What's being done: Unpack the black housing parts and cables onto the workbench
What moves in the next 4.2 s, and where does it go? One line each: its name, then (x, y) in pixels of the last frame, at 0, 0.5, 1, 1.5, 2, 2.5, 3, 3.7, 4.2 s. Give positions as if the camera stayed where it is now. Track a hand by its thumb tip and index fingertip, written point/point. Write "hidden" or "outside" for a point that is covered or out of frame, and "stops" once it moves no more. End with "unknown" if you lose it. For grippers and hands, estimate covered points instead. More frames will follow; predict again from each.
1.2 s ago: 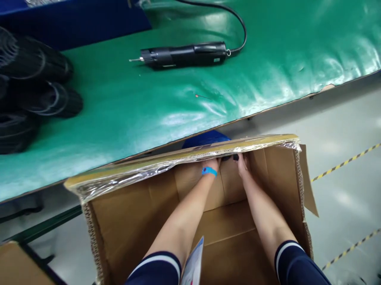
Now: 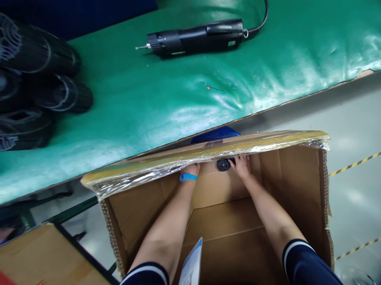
bunch of black round housings: hidden (195, 167) (210, 171) (214, 165) (214, 165) (213, 164) (205, 170) (218, 200) outside
bunch of black round housings: (225, 165) (226, 164) (227, 165) (229, 163) (232, 162) (235, 162) (237, 167) (242, 178) (235, 271)
left hand: (199, 159)/(194, 154) (199, 165)/(191, 160) (213, 173)/(204, 163) (212, 162)/(211, 155) (213, 162)/(212, 152) (214, 165)/(212, 153) (210, 176)/(208, 165) (221, 212)/(224, 188) unknown
right hand: (230, 160)/(232, 154) (230, 160)/(233, 154) (233, 163)/(235, 155) (228, 164)/(231, 154) (230, 163)/(231, 152) (231, 160)/(229, 150) (235, 170)/(231, 159) (239, 184)/(232, 171) outside/(231, 243)

